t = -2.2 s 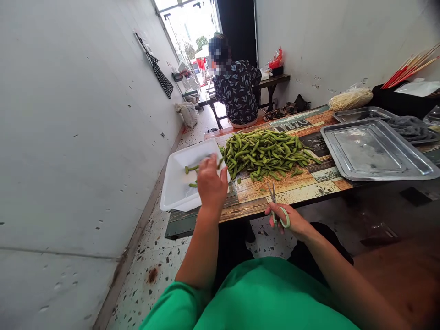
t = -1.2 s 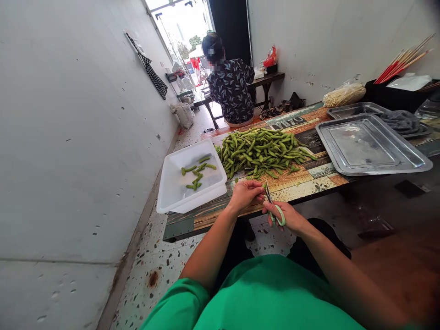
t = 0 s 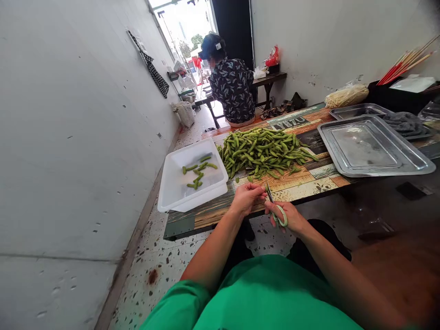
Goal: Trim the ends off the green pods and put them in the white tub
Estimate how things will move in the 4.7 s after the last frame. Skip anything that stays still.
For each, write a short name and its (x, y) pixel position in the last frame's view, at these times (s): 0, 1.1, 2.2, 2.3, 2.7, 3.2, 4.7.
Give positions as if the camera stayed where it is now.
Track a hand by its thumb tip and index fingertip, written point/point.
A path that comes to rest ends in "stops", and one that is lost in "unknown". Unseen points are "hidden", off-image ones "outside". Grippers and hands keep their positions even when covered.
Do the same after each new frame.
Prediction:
left hand: (267, 188)/(260, 190) (251, 178)/(249, 181) (262, 191)/(263, 190) (262, 191)/(262, 191) (260, 185)/(258, 183) (267, 186)/(259, 188) (247, 181)/(252, 179)
right hand: (263, 202)/(266, 214) (266, 199)/(265, 213) (262, 205)/(270, 216) (261, 207)/(275, 218) (264, 202)/(270, 212) (262, 202)/(266, 213) (261, 195)/(261, 210)

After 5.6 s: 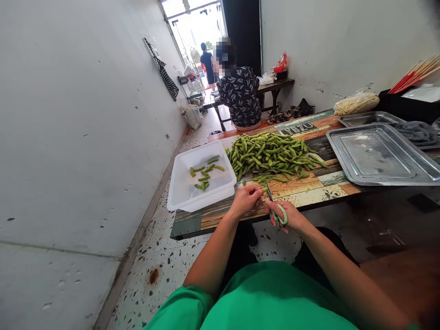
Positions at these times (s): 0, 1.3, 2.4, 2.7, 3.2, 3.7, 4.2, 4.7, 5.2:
scissors with pale green handles: (275, 207) (280, 210) (280, 210) (279, 209) (278, 207) (280, 208) (281, 204) (288, 208) (283, 208)
green pod: hidden hidden hidden (264, 183) (265, 184) (269, 188) (255, 179) hidden hidden
left hand: (264, 190)/(261, 198) (269, 187)/(267, 190) (258, 184)/(256, 181) (264, 185)/(263, 185) (269, 191)/(268, 193) (274, 181)/(263, 189) (259, 175)/(256, 177) (266, 183)/(265, 184) (262, 179)/(264, 181)
right hand: (263, 201)/(266, 214) (268, 202)/(271, 216) (272, 202)/(269, 215) (269, 201)/(269, 215) (268, 202)/(273, 215) (271, 201)/(269, 214) (270, 202)/(275, 213) (277, 197)/(276, 209) (273, 199)/(272, 211)

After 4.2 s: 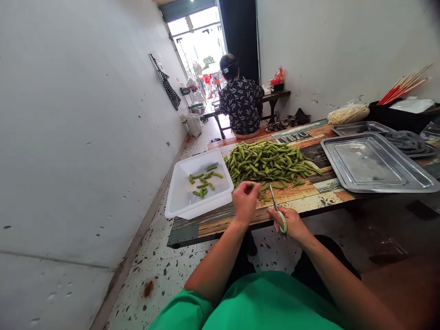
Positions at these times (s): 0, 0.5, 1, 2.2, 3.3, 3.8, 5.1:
green pod: hidden hidden (262, 187) (261, 193) (248, 187) (212, 194) (212, 194)
left hand: (255, 182)/(252, 185) (263, 190)/(262, 191) (259, 187)/(261, 189) (265, 194)/(261, 195) (251, 188)/(249, 186) (260, 186)/(263, 184) (265, 194)/(261, 192)
right hand: (266, 209)/(272, 221) (273, 205)/(272, 217) (269, 206)/(269, 218) (266, 205)/(265, 220) (265, 209)/(266, 225) (275, 204)/(271, 218) (264, 209)/(264, 222)

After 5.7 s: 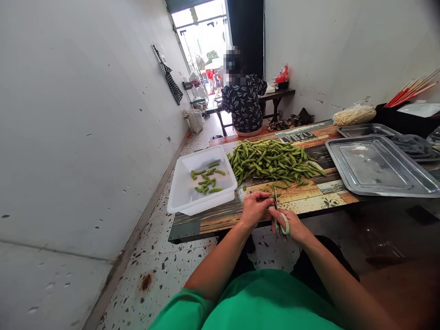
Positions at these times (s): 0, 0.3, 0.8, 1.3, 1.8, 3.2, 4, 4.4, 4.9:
green pod: (269, 196) (265, 195) (264, 194) (264, 194) (261, 194) hidden hidden hidden hidden
green pod: hidden hidden hidden hidden hidden (271, 198) (271, 192) (272, 194) (254, 188)
left hand: (275, 199)/(272, 197) (271, 196)/(268, 195) (268, 197)/(269, 195) (271, 199)/(268, 200) (261, 194)/(263, 196) (269, 198)/(273, 200) (272, 192)/(265, 194) (271, 195)/(265, 196) (257, 186)/(254, 187)

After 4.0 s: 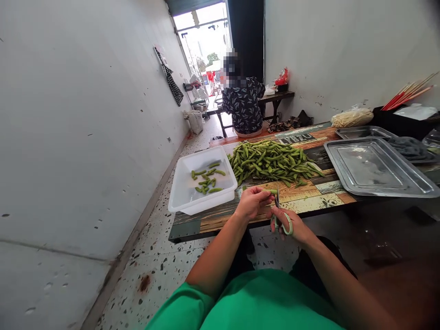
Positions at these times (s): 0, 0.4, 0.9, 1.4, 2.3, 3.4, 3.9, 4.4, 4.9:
green pod: (271, 192) (272, 193) (254, 187) (225, 177) stops
left hand: (272, 191)/(265, 193) (271, 195)/(265, 196) (257, 186)/(255, 186) (260, 174)/(264, 173) (259, 194)/(260, 194) (270, 194)/(262, 194) (274, 197)/(267, 199) (246, 175)/(244, 166) (262, 186)/(264, 186)

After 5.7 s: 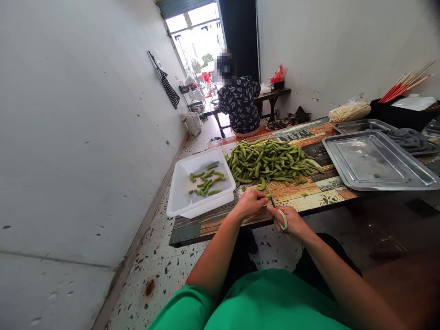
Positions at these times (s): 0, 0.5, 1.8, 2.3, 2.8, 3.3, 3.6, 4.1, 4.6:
green pod: (268, 196) (262, 187) hidden hidden hidden hidden hidden hidden hidden
left hand: (267, 200)/(261, 207) (270, 187)/(260, 189) (258, 199)/(255, 198) (253, 195)/(251, 191) (250, 188)/(252, 185) (265, 193)/(265, 189) (265, 197)/(263, 193) (266, 201)/(265, 209) (265, 193)/(267, 193)
right hand: (264, 208)/(270, 220) (269, 205)/(267, 218) (271, 202)/(269, 216) (269, 204)/(266, 217) (268, 204)/(266, 217) (268, 206)/(267, 218) (267, 209)/(268, 221) (266, 214)/(271, 224) (270, 205)/(269, 218)

